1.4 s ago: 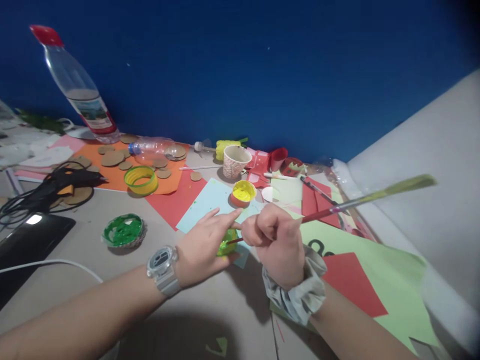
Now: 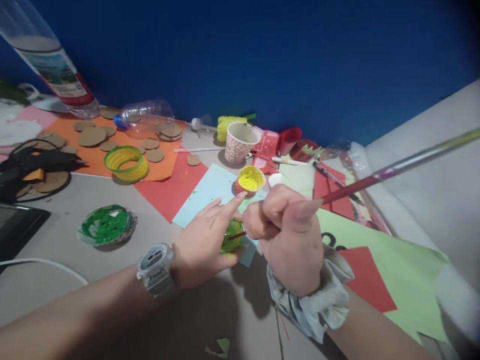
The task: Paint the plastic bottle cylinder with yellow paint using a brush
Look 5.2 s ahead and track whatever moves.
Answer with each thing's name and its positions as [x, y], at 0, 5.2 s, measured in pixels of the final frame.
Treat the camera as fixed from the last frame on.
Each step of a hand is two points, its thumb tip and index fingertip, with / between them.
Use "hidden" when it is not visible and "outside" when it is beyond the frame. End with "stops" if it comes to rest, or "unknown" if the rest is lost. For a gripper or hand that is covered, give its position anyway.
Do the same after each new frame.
red-handled paintbrush: [349, 190] [334, 178]
left hand: [240, 244]/[248, 200] [237, 240]/[241, 189]
right hand: [306, 194]/[279, 235] [307, 178]/[285, 215]

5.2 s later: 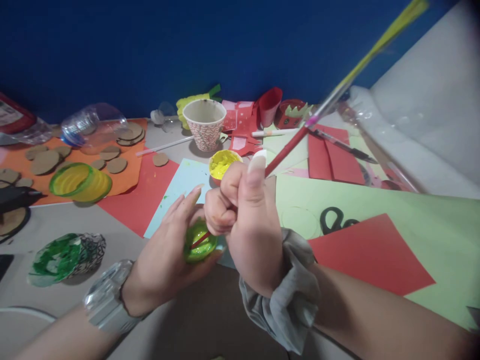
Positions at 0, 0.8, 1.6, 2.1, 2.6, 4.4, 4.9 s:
red-handled paintbrush: [293, 143] [325, 174] [367, 181] [335, 209] [306, 179] hidden [303, 229]
yellow and green painted bottle bottom: [199, 241] [198, 246] [194, 241] [192, 240] stops
left hand: [215, 244]/[201, 185] [220, 248]/[208, 181] [207, 265]/[196, 184] [210, 259]/[198, 184] [207, 259]/[193, 185] [206, 255]/[203, 189] [204, 253]/[204, 197]
right hand: [252, 154]/[243, 211] [273, 177]/[244, 227] [287, 198]/[251, 240] [281, 205]/[243, 239] [288, 164]/[252, 214] unknown

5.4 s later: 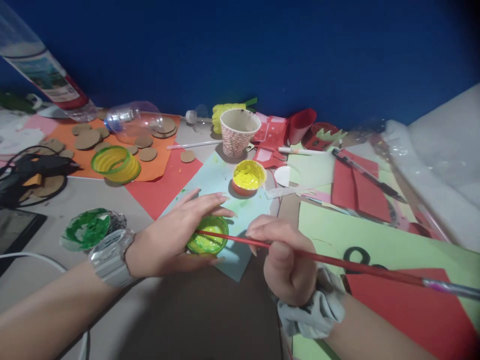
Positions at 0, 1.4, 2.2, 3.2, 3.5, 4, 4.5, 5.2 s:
red-handled paintbrush: [334, 262] [333, 267] [372, 249] [348, 258] [338, 248] [343, 259] [331, 196] [287, 146]
yellow and green painted bottle bottom: [209, 236] [209, 236] [208, 237] [208, 238] [212, 239] [215, 238] [215, 245] [218, 240]
left hand: [216, 256]/[228, 199] [219, 257]/[229, 201] [218, 257]/[228, 199] [217, 261]/[229, 200] [221, 261]/[233, 205] [225, 258]/[238, 197] [223, 265]/[240, 209] [224, 262]/[236, 202]
right hand: [269, 243]/[246, 242] [285, 209]/[264, 250] [270, 205]/[252, 247] [254, 198]/[242, 243] [277, 194]/[257, 237] [289, 203]/[267, 241] [340, 182]/[294, 232] [274, 150]/[257, 197]

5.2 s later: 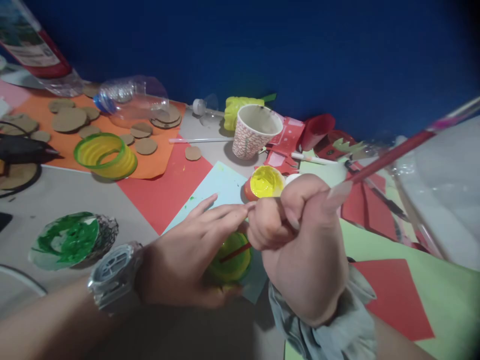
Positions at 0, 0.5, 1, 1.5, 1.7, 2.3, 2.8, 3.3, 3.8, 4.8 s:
red-handled paintbrush: [367, 171] [351, 176] hidden hidden hidden hidden hidden hidden hidden [406, 302]
yellow and green painted bottle bottom: [230, 258] [230, 258] [228, 259] [226, 259] [226, 264] [227, 273] [226, 270] stops
left hand: [234, 282]/[253, 215] [226, 278]/[255, 219] [223, 290]/[245, 192] [246, 309]/[253, 238] [245, 305]/[257, 242] [249, 317]/[262, 249] [251, 303]/[258, 250] [250, 304]/[257, 249] [249, 303]/[256, 247] [241, 294]/[258, 249]
right hand: [343, 173]/[302, 226] [334, 175]/[302, 223] unknown

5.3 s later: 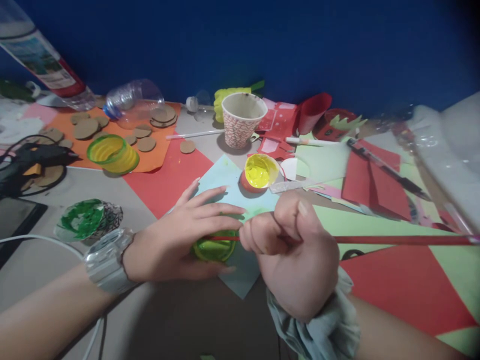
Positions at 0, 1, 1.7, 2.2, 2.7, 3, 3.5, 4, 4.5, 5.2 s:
red-handled paintbrush: [353, 240] [354, 242] [327, 237] [319, 230] [320, 222] [314, 209] [221, 232] [219, 231] [218, 231] hidden
left hand: [226, 266]/[244, 227] [226, 269]/[245, 230] [225, 269]/[245, 229] [227, 270]/[245, 230] [226, 271]/[245, 229] [228, 272]/[246, 227] [228, 273]/[247, 229] [227, 269]/[248, 227] [227, 268]/[247, 226] [215, 297]/[237, 231]
right hand: [294, 199]/[291, 243] [307, 193]/[300, 239] [291, 191]/[287, 236] [288, 177]/[287, 236] [296, 177]/[289, 231] [285, 158]/[288, 225] [301, 172]/[293, 235] unknown

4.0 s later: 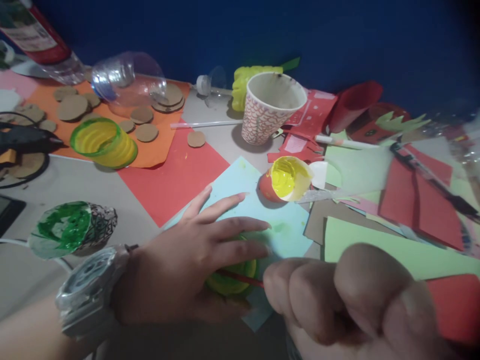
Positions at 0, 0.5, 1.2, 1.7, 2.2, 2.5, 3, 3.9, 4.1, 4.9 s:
yellow and green painted bottle bottom: [231, 274] [230, 275] [225, 275] [207, 223] [186, 222] [180, 221] [175, 211] [218, 291] [231, 289] [233, 261]
left hand: [243, 301]/[270, 250] [242, 301]/[269, 249] [228, 341]/[257, 255] unknown

